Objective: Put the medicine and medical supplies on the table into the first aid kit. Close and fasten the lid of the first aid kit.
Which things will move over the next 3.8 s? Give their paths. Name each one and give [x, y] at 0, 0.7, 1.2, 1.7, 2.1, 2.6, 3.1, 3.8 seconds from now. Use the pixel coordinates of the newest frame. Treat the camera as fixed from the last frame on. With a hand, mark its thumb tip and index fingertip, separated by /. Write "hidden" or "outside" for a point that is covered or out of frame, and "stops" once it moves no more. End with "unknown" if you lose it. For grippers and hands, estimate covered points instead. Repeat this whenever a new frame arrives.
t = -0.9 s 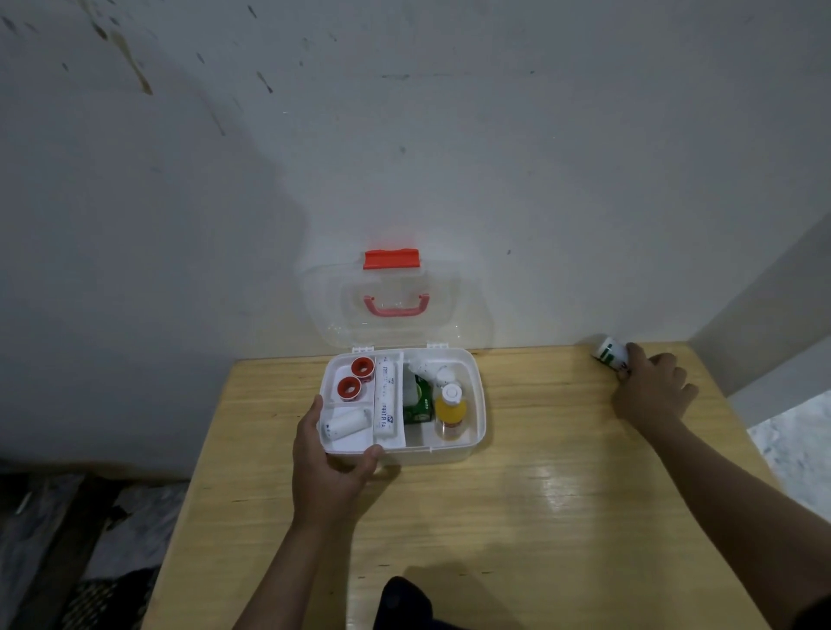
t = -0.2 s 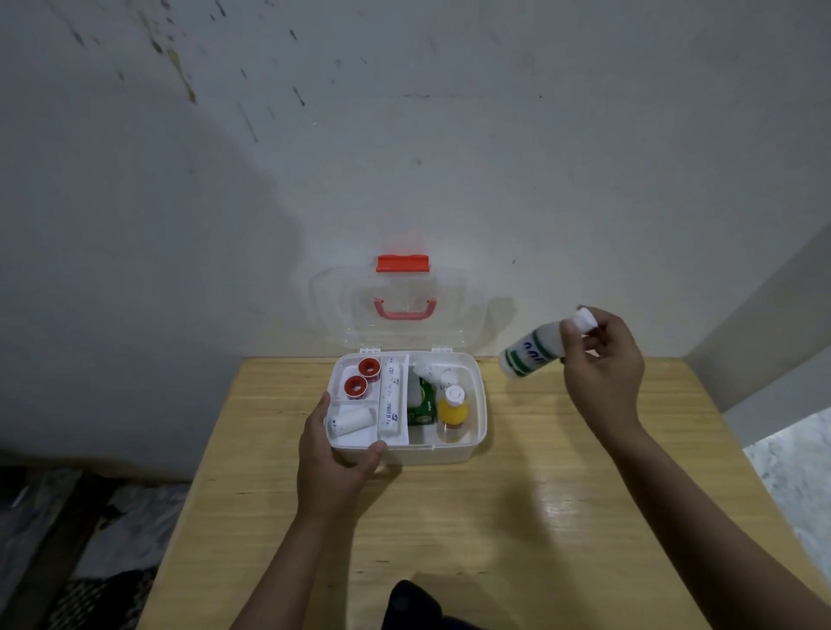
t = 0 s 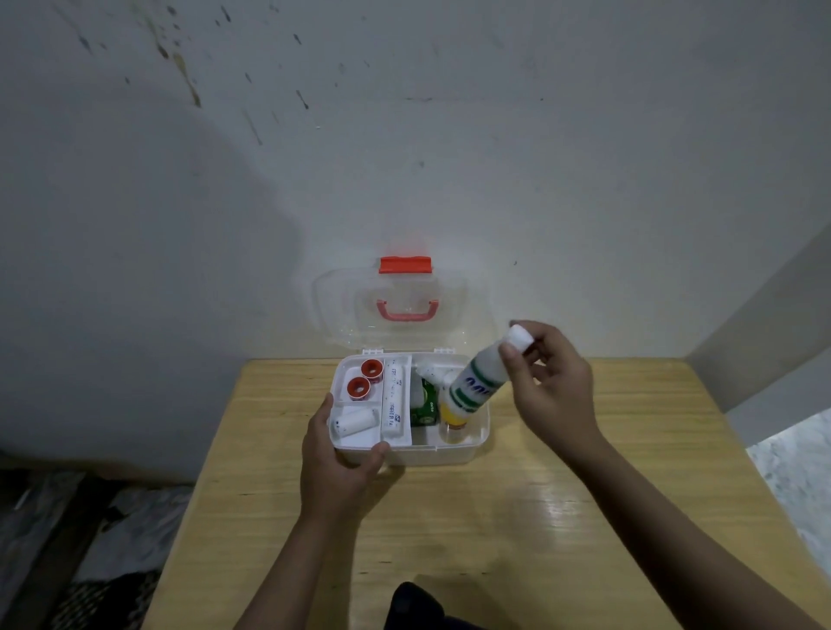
white bottle with green label: [484, 374] [427, 426] stops
clear first aid kit lid with red handle and latch: [405, 305] [405, 305] [405, 306] [406, 368] [408, 396] [408, 403] [408, 396] [411, 367]
left hand: [386, 448]/[335, 398] [385, 447]/[335, 398] [387, 447]/[334, 392] [388, 446]/[298, 375] [371, 418]/[351, 385] [371, 420]/[351, 385] [370, 414]/[351, 378] [372, 376]/[327, 337]
right hand: [503, 346]/[510, 327] [424, 426]/[429, 408] [483, 276]/[496, 266] [473, 360]/[484, 355] [439, 414]/[465, 383] [405, 458]/[433, 393] [414, 446]/[434, 391] [459, 370]/[498, 315]

